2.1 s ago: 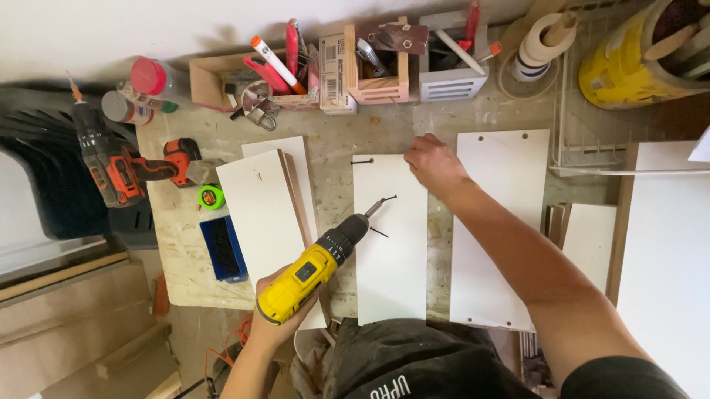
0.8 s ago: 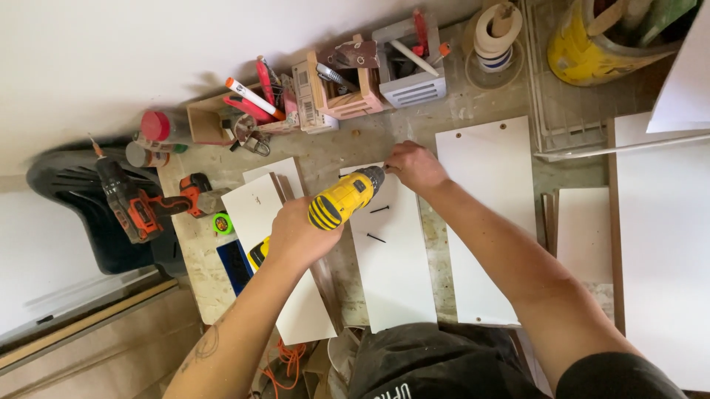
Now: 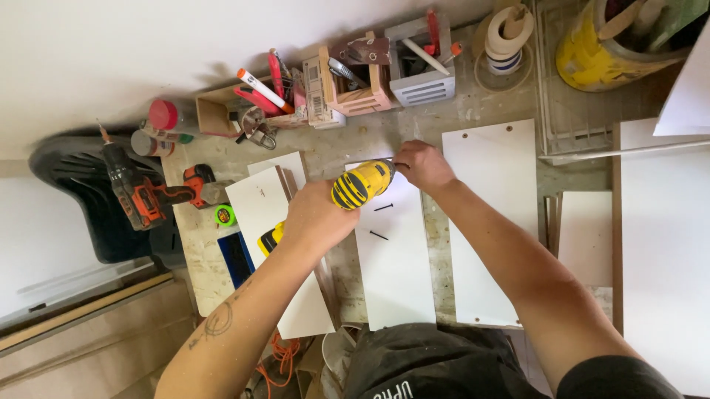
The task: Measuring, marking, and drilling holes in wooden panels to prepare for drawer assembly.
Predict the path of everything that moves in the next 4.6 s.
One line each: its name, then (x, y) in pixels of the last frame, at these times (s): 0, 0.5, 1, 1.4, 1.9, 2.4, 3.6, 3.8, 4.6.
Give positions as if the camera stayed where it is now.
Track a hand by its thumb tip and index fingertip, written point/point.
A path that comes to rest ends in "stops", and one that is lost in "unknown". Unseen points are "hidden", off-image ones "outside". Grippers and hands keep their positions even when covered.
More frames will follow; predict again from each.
yellow cordless drill: (357, 186) (344, 189) (289, 251) (290, 262) (293, 266) (297, 243) (308, 192) (310, 186) (305, 200)
black screw: hidden hidden (349, 174) (360, 164) (363, 167) stops
left hand: (358, 204)/(345, 208) (340, 213)/(332, 213) (300, 266)/(296, 258) (301, 274)/(295, 267) (304, 284)/(296, 272) (304, 268)/(297, 257) (302, 212)/(298, 216) (301, 206)/(297, 208) (298, 225)/(293, 228)
right hand: (394, 166)/(396, 164) (392, 173)/(392, 158) (358, 168)/(358, 173) (366, 159)/(362, 155) (370, 163)/(365, 161) (363, 170)/(361, 167) (356, 171)/(357, 168) (356, 172)/(356, 167) (365, 187)/(370, 179)

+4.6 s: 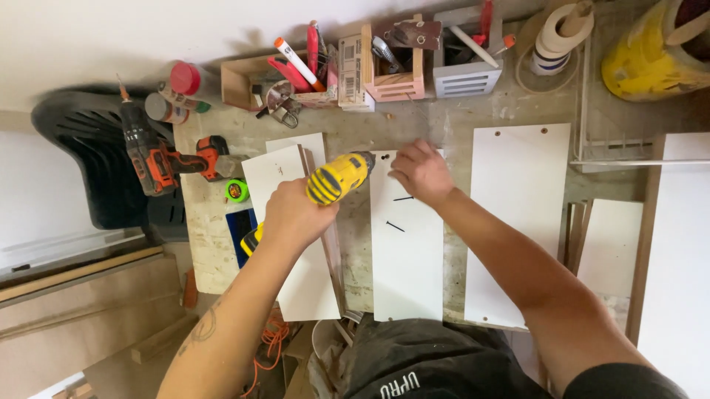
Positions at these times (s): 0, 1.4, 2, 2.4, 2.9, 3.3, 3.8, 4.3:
yellow cordless drill: (338, 178) (312, 375) (376, 395) (383, 397) outside (396, 396) outside outside
black screw: (404, 198) (430, 324) (423, 330) stops
black screw: (395, 226) (395, 226) (395, 226) (395, 226) (395, 226) (395, 226) (395, 226) (386, 242)
left hand: (330, 203)/(322, 207) outside outside outside outside outside outside outside
right hand: (389, 174)/(395, 167) (429, 321)/(428, 319) (419, 327)/(420, 325) (418, 325)/(419, 324) (417, 325)/(418, 325) (418, 325)/(419, 325) (420, 298)/(416, 288) (393, 238)/(391, 239)

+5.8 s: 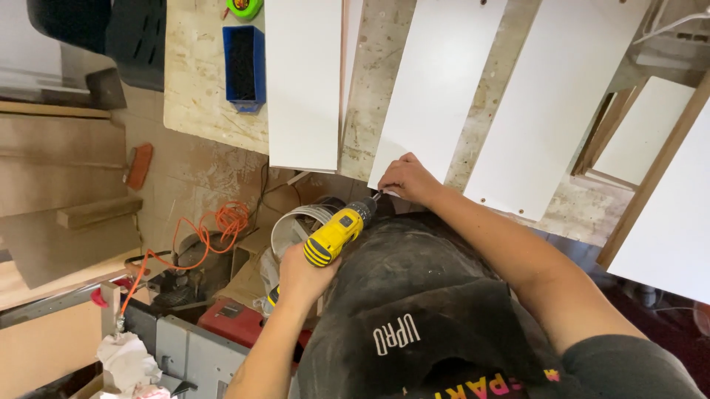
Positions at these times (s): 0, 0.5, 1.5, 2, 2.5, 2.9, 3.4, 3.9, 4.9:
yellow cordless drill: (337, 232) (338, 229) (353, 211) (313, 219) (168, 185) (156, 118) (157, 91) (154, 95) (147, 89)
narrow white panel with corner holes: (435, 89) (435, 89) (435, 89) (435, 89) (435, 89) (435, 89) (435, 89) (435, 89) (445, 102)
stack of white panels: (305, 80) (305, 80) (305, 80) (305, 80) (305, 80) (305, 80) (305, 80) (301, 60) (292, 55)
left hand: (336, 254)/(325, 256) (340, 251)/(325, 250) (343, 232)/(337, 228) (312, 247)/(304, 242) (196, 175)/(192, 171) (177, 111)/(178, 113) (181, 91)/(180, 89) (182, 91)/(178, 89) (205, 111)/(169, 115)
right hand: (382, 190)/(379, 190) (381, 189)/(378, 189) (379, 190)/(378, 188) (399, 180)/(400, 174) (418, 211)/(439, 211) (427, 197)/(428, 198) (359, 123)/(380, 116) (309, 94)/(344, 75) (414, 189)/(421, 201)

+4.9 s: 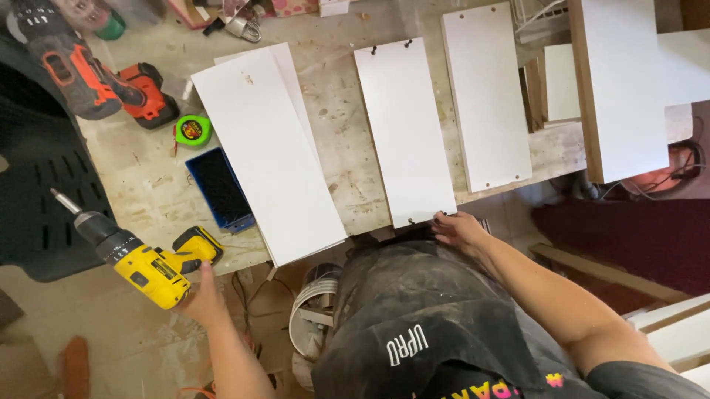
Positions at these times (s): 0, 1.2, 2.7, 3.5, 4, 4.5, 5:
narrow white panel with corner holes: (405, 133) (374, 126) (399, 138) (386, 136) (393, 135) (378, 121) (373, 117)
plain wide white panel: (623, 83) (623, 83) (648, 95) (625, 119) (544, 154) (442, 143) (422, 155)
left hand: (205, 255)/(164, 282) (434, 201)/(394, 181) (411, 204)/(397, 207) (407, 204)/(382, 197) (426, 206)/(389, 187) (446, 180)/(413, 189) (438, 182)/(417, 199)
right hand: (435, 211)/(440, 218) (416, 237)/(428, 224) (608, 150)/(675, 108) (650, 185)/(637, 191) (582, 226)/(590, 230) (477, 217)/(488, 222) (461, 204)/(475, 186)

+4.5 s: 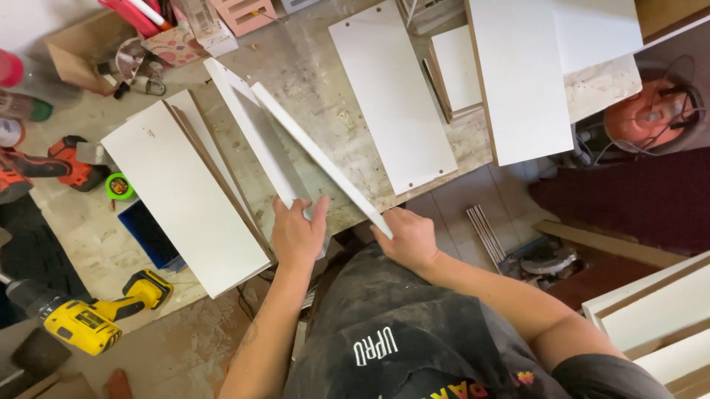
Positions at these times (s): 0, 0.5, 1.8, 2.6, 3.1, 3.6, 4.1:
narrow white panel with corner holes: (261, 150) (251, 148) (247, 147) (262, 142) (263, 134) (266, 139) (265, 147)
white panel with four corner holes: (393, 98) (393, 98) (466, 168) (655, 52) (620, 65) (589, 76) (589, 76)
plain wide white panel: (322, 161) (307, 174) (308, 176) (321, 161) (322, 153) (317, 153) (297, 162)
left hand: (325, 198)/(308, 209) (321, 200)/(309, 218) (310, 204)/(302, 223) (318, 188)/(314, 213) (328, 187)/(318, 204) (328, 190)/(317, 205) (324, 199)/(309, 197)
right hand: (374, 226)/(387, 229) (360, 215)/(376, 193) (531, 233)/(533, 222) (681, 144)/(668, 122) unknown

